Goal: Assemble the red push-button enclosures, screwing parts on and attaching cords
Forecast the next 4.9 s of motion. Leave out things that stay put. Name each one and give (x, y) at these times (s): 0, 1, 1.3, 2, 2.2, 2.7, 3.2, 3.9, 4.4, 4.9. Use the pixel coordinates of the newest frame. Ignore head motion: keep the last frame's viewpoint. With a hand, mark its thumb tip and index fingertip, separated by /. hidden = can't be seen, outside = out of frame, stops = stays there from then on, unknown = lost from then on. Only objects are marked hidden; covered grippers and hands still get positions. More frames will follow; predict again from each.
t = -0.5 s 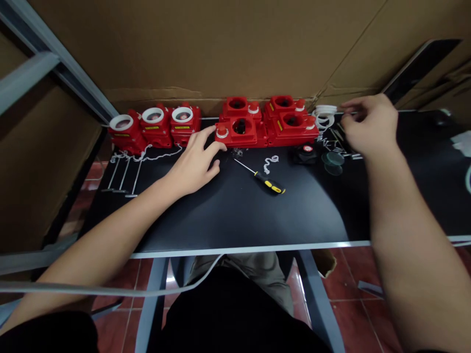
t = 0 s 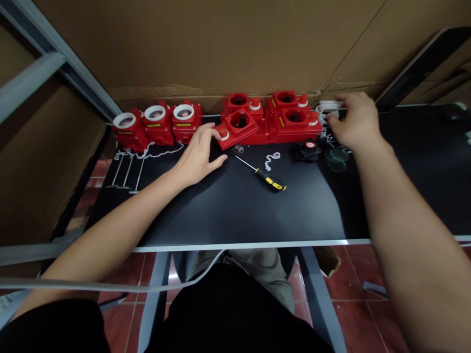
red enclosure lid with round opening: (236, 126) (236, 130) (236, 127) (218, 170) (211, 181) (216, 182) stops
white threaded ring: (330, 105) (343, 97) (345, 93) (365, 74) (277, 105) (220, 169) (222, 179) stops
left hand: (220, 157)/(220, 140) (232, 158)/(219, 124) (238, 152)/(221, 121) (199, 187)/(217, 163) (190, 192)/(214, 174) (216, 201)/(216, 175) (224, 203)/(219, 182) (221, 199)/(217, 181) (221, 197)/(216, 179) (216, 196)/(218, 180)
right hand: (319, 112)/(329, 101) (329, 107)/(331, 103) (333, 106)/(333, 101) (354, 83)/(349, 84) (285, 112)/(279, 114) (225, 187)/(222, 167) (219, 199)/(217, 176) stops

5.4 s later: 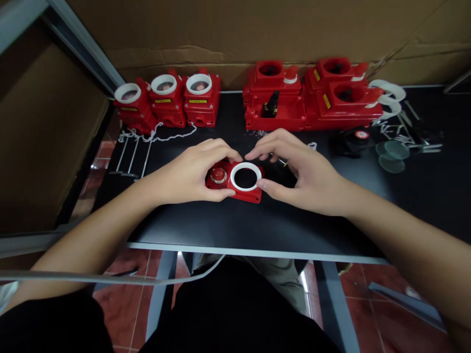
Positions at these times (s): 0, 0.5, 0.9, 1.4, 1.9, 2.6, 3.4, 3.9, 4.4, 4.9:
red enclosure lid with round opening: (235, 180) (234, 181) (233, 181) (234, 181) (234, 182) (237, 185) (245, 180) stops
left hand: (234, 191)/(238, 168) (234, 191)/(238, 171) (238, 188)/(240, 169) (239, 190)/(241, 170) (239, 190)/(241, 171) (233, 194)/(243, 165) (241, 210)/(238, 173) (239, 205)/(234, 175) stops
right hand: (251, 185)/(242, 165) (249, 194)/(250, 192) (250, 193)/(252, 191) (250, 194)/(252, 194) (243, 195)/(244, 168) (249, 199)/(240, 178) (241, 201)/(241, 176) (251, 199)/(235, 181) (239, 203)/(238, 171) (241, 198)/(240, 176)

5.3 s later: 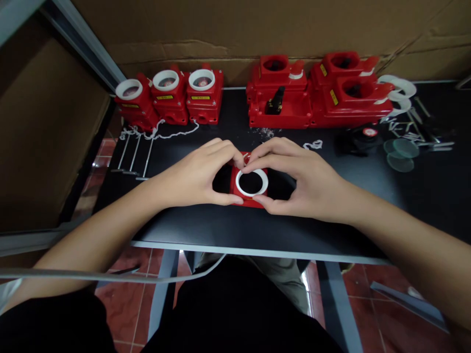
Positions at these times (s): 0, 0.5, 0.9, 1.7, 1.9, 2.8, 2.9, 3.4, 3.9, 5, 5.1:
right hand: (251, 198)/(241, 178) (245, 207)/(243, 166) (247, 202)/(244, 170) (247, 200)/(242, 169) (254, 201)/(238, 172) (251, 201)/(241, 174) (247, 204)/(240, 175) (249, 200)/(242, 178) (250, 199)/(261, 189) (244, 196)/(257, 178) (244, 204)/(248, 172)

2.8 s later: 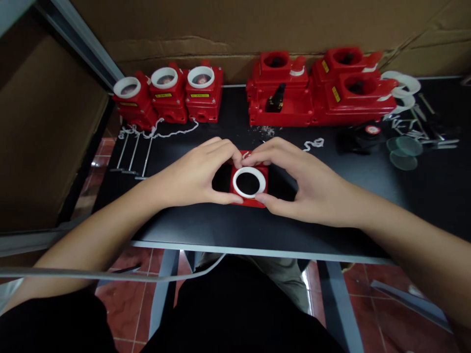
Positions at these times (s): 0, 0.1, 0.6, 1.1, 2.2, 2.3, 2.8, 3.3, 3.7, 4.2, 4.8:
right hand: (252, 200)/(241, 173) (247, 204)/(240, 174) (249, 200)/(242, 177) (250, 199)/(261, 189) (244, 196)/(258, 177) (244, 203)/(248, 171) (243, 197)/(247, 174) (253, 196)/(251, 178) (235, 194)/(264, 177) (261, 195)/(243, 174) (240, 205)/(251, 176)

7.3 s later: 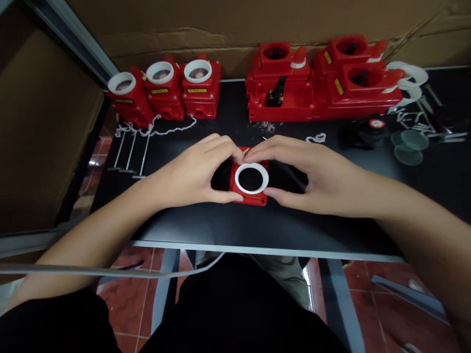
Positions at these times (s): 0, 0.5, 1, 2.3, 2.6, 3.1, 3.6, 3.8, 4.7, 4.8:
right hand: (260, 194)/(238, 174) (240, 208)/(257, 171) (246, 198)/(258, 172) (250, 196)/(242, 166) (239, 202)/(260, 171) (246, 197)/(244, 170) (257, 191)/(245, 162) (247, 196)/(241, 164) (251, 194)/(242, 164) (246, 199)/(240, 167)

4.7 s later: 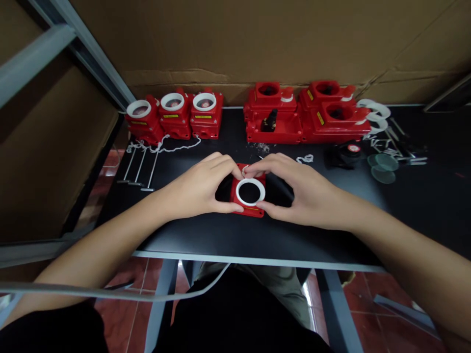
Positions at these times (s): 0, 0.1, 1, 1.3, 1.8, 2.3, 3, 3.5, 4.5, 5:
red enclosure lid with round opening: (249, 190) (250, 190) (250, 190) (250, 191) (249, 193) (248, 191) (233, 165) (224, 163) (225, 147) (225, 147)
white threaded ring: (251, 192) (251, 192) (252, 193) (252, 192) (250, 195) (249, 194) (233, 166) (223, 161) hidden hidden
red enclosure base with black switch: (274, 127) (274, 127) (274, 127) (274, 127) (274, 127) (274, 127) (274, 127) (274, 128) (255, 179) (247, 182)
left hand: (246, 210)/(239, 187) (245, 210)/(238, 188) (247, 211)/(240, 182) (243, 211)/(241, 175) (245, 213)/(240, 176) (243, 211)/(241, 178) (224, 178)/(225, 177) (215, 174)/(215, 173) (227, 190)/(238, 161) (231, 214)/(239, 177)
right hand: (252, 207)/(243, 180) (247, 211)/(241, 182) (244, 204)/(251, 184) (253, 208)/(239, 181) (246, 208)/(239, 182) (246, 203)/(240, 180) (292, 141)/(277, 136) (288, 138)/(275, 138) (256, 200)/(247, 198) (267, 171)/(253, 177)

